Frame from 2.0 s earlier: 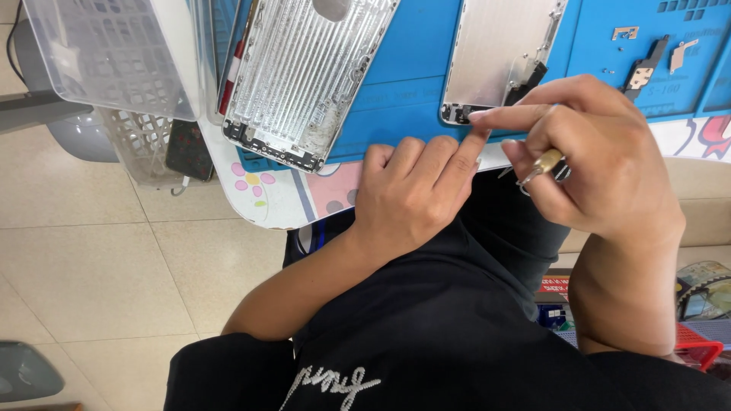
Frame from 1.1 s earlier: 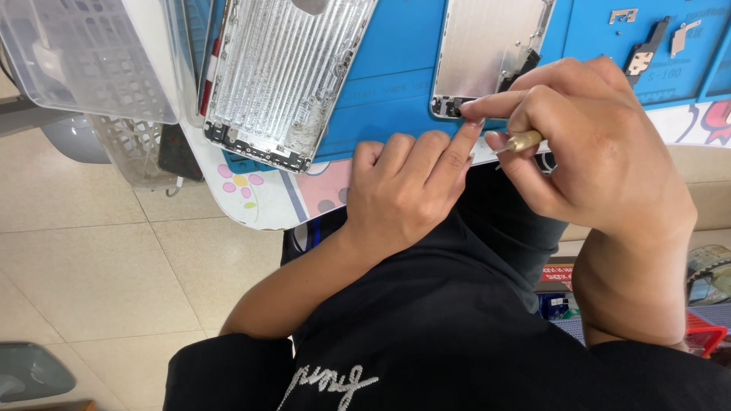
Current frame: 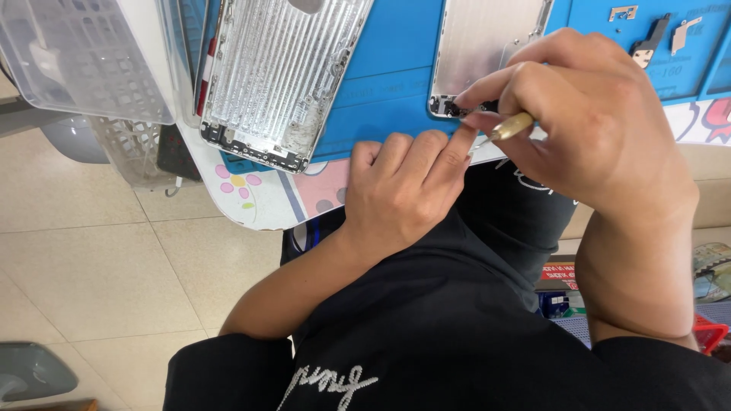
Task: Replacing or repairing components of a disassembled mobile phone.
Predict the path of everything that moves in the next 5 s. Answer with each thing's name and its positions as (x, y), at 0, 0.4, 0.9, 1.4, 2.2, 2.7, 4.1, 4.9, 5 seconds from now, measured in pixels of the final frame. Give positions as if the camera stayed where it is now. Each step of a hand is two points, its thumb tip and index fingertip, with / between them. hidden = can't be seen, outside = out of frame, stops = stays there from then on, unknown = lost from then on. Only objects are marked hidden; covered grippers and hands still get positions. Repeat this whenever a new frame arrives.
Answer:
gold precision screwdriver: (516, 124) (480, 87) (473, 100) (511, 89) (666, 44) (638, 73) (577, 52) (593, 24) (595, 20)
tiny black phone component: hidden hidden hidden hidden (502, 93) (491, 108) hidden hidden hidden
right hand: (474, 114)/(518, 125) (465, 108)/(494, 85) (468, 104)/(488, 93) (490, 93)/(514, 93) (522, 83)/(605, 86) (507, 99)/(581, 110) (522, 42)/(577, 87) unknown

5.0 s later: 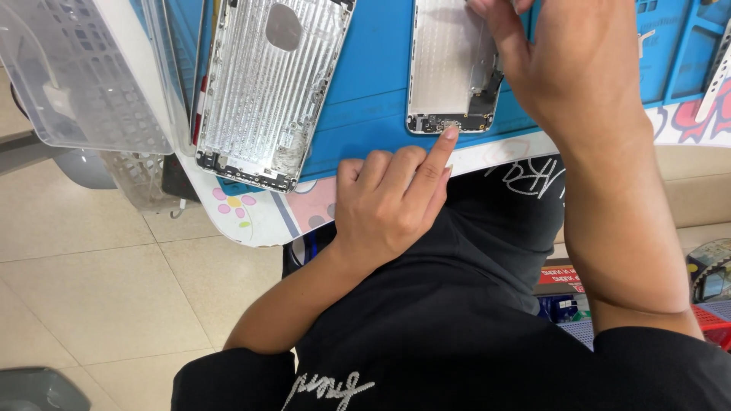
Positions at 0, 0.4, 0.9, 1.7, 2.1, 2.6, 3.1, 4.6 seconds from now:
gold precision screwdriver: (549, 39) (555, 25) (458, 125) (414, 116) (440, 120) (484, 163) (489, 163) (510, 182)
left hand: (444, 165)/(454, 128) (443, 165)/(453, 126) (442, 166)/(447, 135) (440, 168)/(441, 137) (441, 167)/(443, 139) (443, 174)/(443, 142) (446, 194)/(451, 151) (425, 162)/(440, 126)
right hand: (510, 27)/(524, 25) (491, 59)/(512, 47) (450, 129)/(458, 119) (447, 130)/(455, 117) (441, 133)/(467, 121) (462, 146)/(463, 143) (457, 142)/(477, 154) (464, 144)/(503, 170)

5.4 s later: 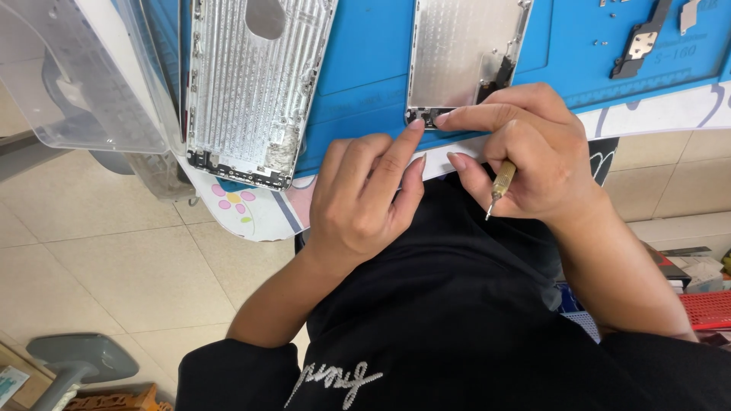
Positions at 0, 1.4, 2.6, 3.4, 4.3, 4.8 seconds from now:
gold precision screwdriver: (504, 178) (521, 164) (518, 150) (535, 136) (558, 142) (475, 143)
left hand: (416, 155)/(420, 121) (416, 154)/(428, 123) (416, 156)/(426, 123) (417, 156)/(428, 123) (417, 158)/(418, 119) (411, 161)/(403, 120)
right hand: (447, 147)/(497, 164) (463, 136)/(506, 162) (462, 137)/(509, 156) (469, 129)/(514, 146) (480, 128)/(531, 143) (450, 119)/(447, 100)

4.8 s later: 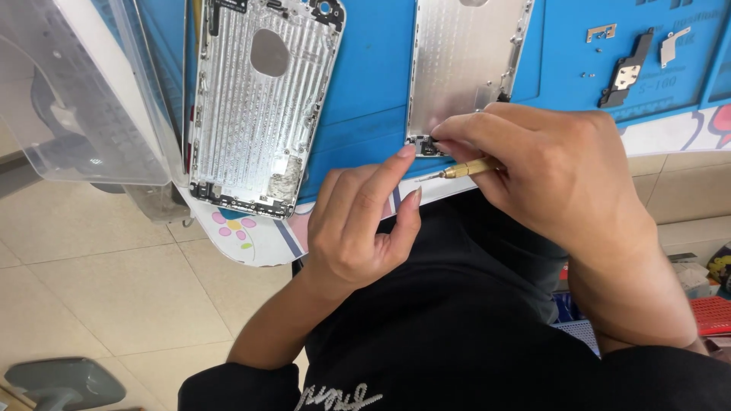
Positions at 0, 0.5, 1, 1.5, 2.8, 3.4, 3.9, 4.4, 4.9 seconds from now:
gold precision screwdriver: (474, 168) (508, 157) (498, 222) (495, 245) (568, 183) (466, 136) (453, 136) stops
tiny black phone component: hidden (462, 141) (448, 223) (450, 247) (510, 175) hidden hidden hidden hidden
left hand: (412, 183)/(405, 148) (417, 183)/(416, 156) (453, 233)/(442, 211) (453, 255)/(442, 242) (469, 210)/(460, 140) (466, 207)/(447, 168) (459, 198)/(433, 215) (457, 194)/(430, 214) (457, 190)/(429, 212)
right hand: (449, 145)/(447, 128) (476, 141)/(484, 130) (462, 219)/(467, 209) (461, 242)/(471, 231) (520, 177)/(531, 171) (438, 144)/(449, 131) stops

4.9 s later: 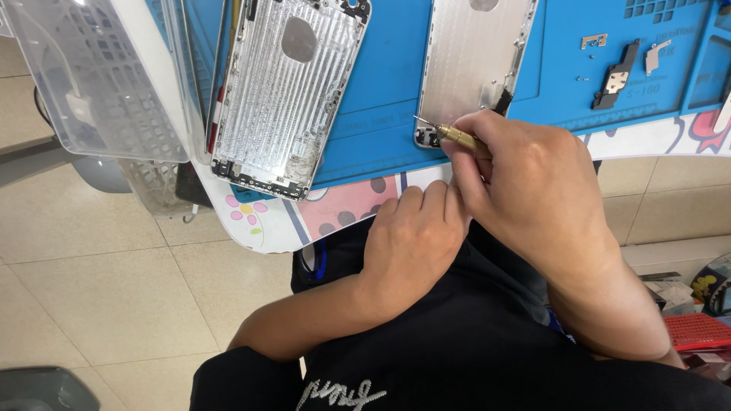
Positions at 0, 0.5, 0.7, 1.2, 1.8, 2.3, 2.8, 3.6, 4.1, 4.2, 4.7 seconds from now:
gold precision screwdriver: (463, 138) (457, 154) (455, 162) (460, 170) (487, 160) (499, 168) (495, 165) (497, 164) (498, 169) (502, 165) (513, 165)
silver phone back housing with black flex cable: (475, 54) (475, 54) (475, 54) (475, 54) (475, 54) (475, 54) (475, 54) (475, 54) (475, 54) (467, 46) (464, 40)
left hand: (465, 193)/(438, 213) (460, 200)/(441, 215) (464, 221)/(452, 187) (431, 190)/(433, 148) (419, 181)/(441, 136) (436, 183)/(449, 137) (434, 183)/(452, 135) (427, 196)/(457, 144) (444, 184)/(452, 144) (448, 176)/(455, 149) (446, 154)/(463, 135)
right hand: (450, 143)/(460, 134) (452, 156)/(455, 143) (460, 166)/(450, 142) (467, 169)/(452, 141) (471, 161)/(465, 126) (479, 153)/(477, 129) (494, 160)/(473, 129) (490, 165)/(476, 139) (505, 167)/(480, 143) (509, 164)/(481, 138) (512, 151)/(482, 125)

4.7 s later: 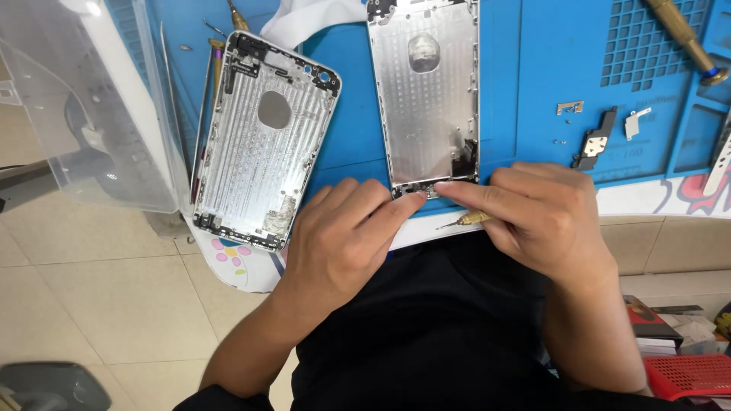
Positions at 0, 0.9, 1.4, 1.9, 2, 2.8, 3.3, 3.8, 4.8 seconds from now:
gold precision screwdriver: (474, 218) (475, 218) (470, 216) (466, 211) stops
left hand: (405, 208)/(420, 192) (408, 205)/(420, 182) (419, 207)/(416, 191) (416, 205)/(412, 196) (421, 208)/(415, 199) (427, 208)/(430, 199) (429, 203)/(430, 196) (421, 200)/(431, 186) (424, 195)/(432, 180)
right hand: (477, 202)/(443, 180) (475, 197)/(443, 180) (472, 200)/(442, 181) (459, 207)/(442, 186) (454, 209)/(440, 188) (456, 219)/(442, 200) (443, 210)/(442, 195) (446, 203)/(443, 191) (450, 205)/(441, 189)

